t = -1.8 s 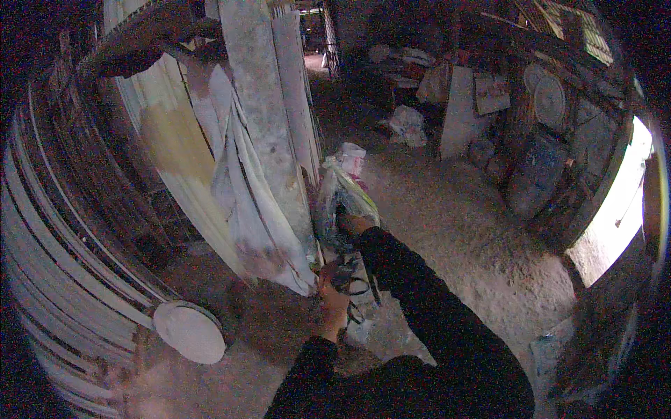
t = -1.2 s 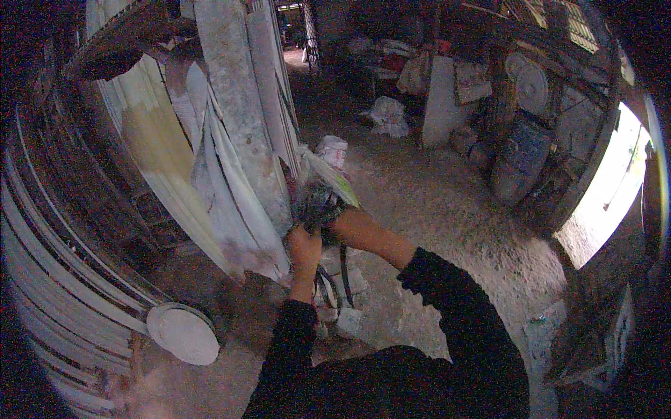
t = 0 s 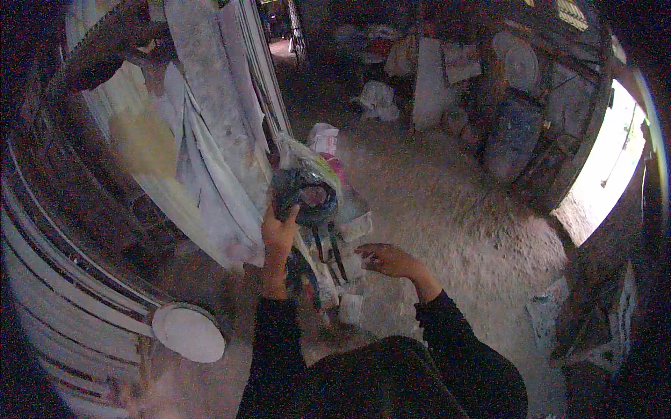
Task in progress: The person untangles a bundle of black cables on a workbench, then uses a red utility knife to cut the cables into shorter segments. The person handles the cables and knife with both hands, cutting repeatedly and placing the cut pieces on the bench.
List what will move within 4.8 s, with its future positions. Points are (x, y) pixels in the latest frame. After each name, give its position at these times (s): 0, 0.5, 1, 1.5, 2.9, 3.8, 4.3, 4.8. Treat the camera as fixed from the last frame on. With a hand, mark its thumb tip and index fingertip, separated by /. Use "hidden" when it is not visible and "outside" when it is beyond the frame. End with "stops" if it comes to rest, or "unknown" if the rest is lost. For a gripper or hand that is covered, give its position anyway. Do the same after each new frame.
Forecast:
bundle of black cables: (285, 201) (335, 302) (369, 375) outside hidden hidden hidden hidden
left hand: (299, 211)/(287, 201) (336, 316)/(341, 307) (364, 384)/(368, 377) outside unknown
right hand: (364, 267)/(358, 252) (336, 318)/(332, 287) (373, 385)/(380, 371) outside unknown

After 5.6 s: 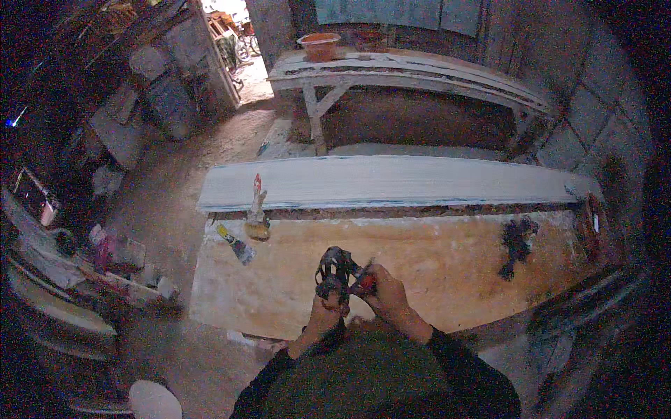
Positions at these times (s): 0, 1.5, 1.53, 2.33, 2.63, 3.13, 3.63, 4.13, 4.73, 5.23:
bundle of black cables: (333, 281) (359, 283) (362, 277) (423, 292) (456, 311) (469, 315) (463, 303) (425, 269) (389, 243) (397, 248)
red-handled knife: (366, 280) (534, 212) (529, 210) (472, 282) (488, 301) (495, 302) (496, 287) (488, 247) (440, 241) (436, 242)
left hand: (336, 284)/(339, 286) (371, 289)/(374, 289) (373, 286)/(375, 286) (432, 299)/(423, 300) (460, 319)/(450, 322) (475, 324)/(468, 326) (470, 308)/(465, 313) (430, 271)/(423, 273) (399, 238)/(395, 231) (407, 242)/(405, 236)
right hand: (351, 291)/(365, 275) (482, 245)/(491, 240) (489, 238)/(497, 235) (468, 293)/(476, 282) (481, 312)/(490, 300) (491, 311)/(500, 302) (490, 297)/(501, 286) (484, 255)/(491, 250) (434, 248)/(442, 244) (435, 247)/(440, 244)

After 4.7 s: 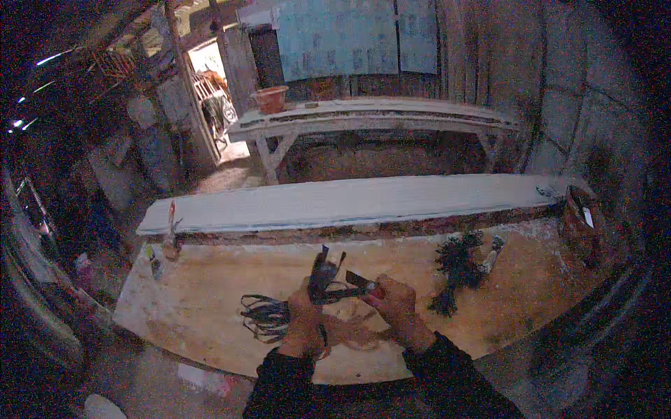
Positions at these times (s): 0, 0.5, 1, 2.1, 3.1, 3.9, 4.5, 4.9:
bundle of black cables: (309, 295) (313, 301) (312, 302) (313, 302) (315, 301) (324, 303) (319, 341) (283, 380)
red-handled knife: (372, 288) (363, 289) (370, 285) (370, 283) (365, 283) (368, 284) (385, 308) (511, 257)
left hand: (323, 289)/(318, 280) (325, 292)/(327, 284) (325, 295)/(322, 285) (319, 298)/(315, 283) (324, 298)/(318, 288) (332, 308)/(331, 294) (333, 348)/(333, 328) (300, 390)/(294, 378)
right hand: (361, 298)/(377, 292) (362, 297)/(372, 292) (366, 296)/(378, 289) (364, 294)/(379, 289) (359, 298)/(371, 290) (368, 292)/(373, 287) (380, 317)/(396, 308) (439, 314)/(451, 308)

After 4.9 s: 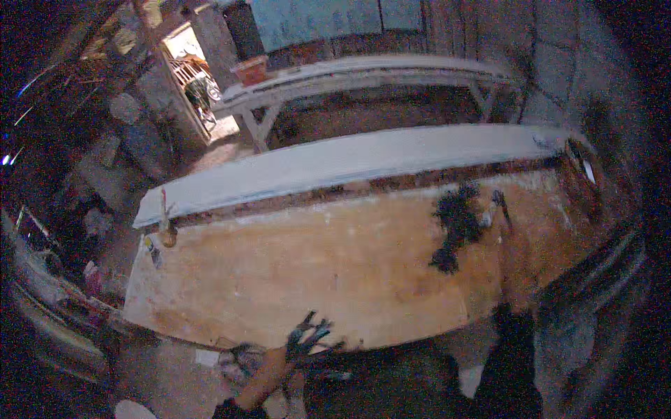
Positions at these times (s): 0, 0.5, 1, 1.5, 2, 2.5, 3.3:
bundle of black cables: (294, 348) (310, 327) (314, 329) (312, 329) (310, 328) (333, 338) (322, 352)
red-handled knife: (505, 213) (385, 307) (377, 319) (392, 313) (365, 329) (365, 315) (403, 299)
left hand: (311, 356)/(304, 344) (316, 333)/(313, 322) (316, 343)/(311, 317) (316, 338)/(312, 324) (318, 337)/(313, 331) (331, 351)/(325, 331) (322, 365)/(319, 342)
right hand: (437, 271)/(449, 265) (377, 319)/(396, 307) (370, 333)/(394, 320) (383, 328)/(407, 312) (370, 343)/(383, 326) (376, 331)/(384, 315) (402, 313)/(414, 298)

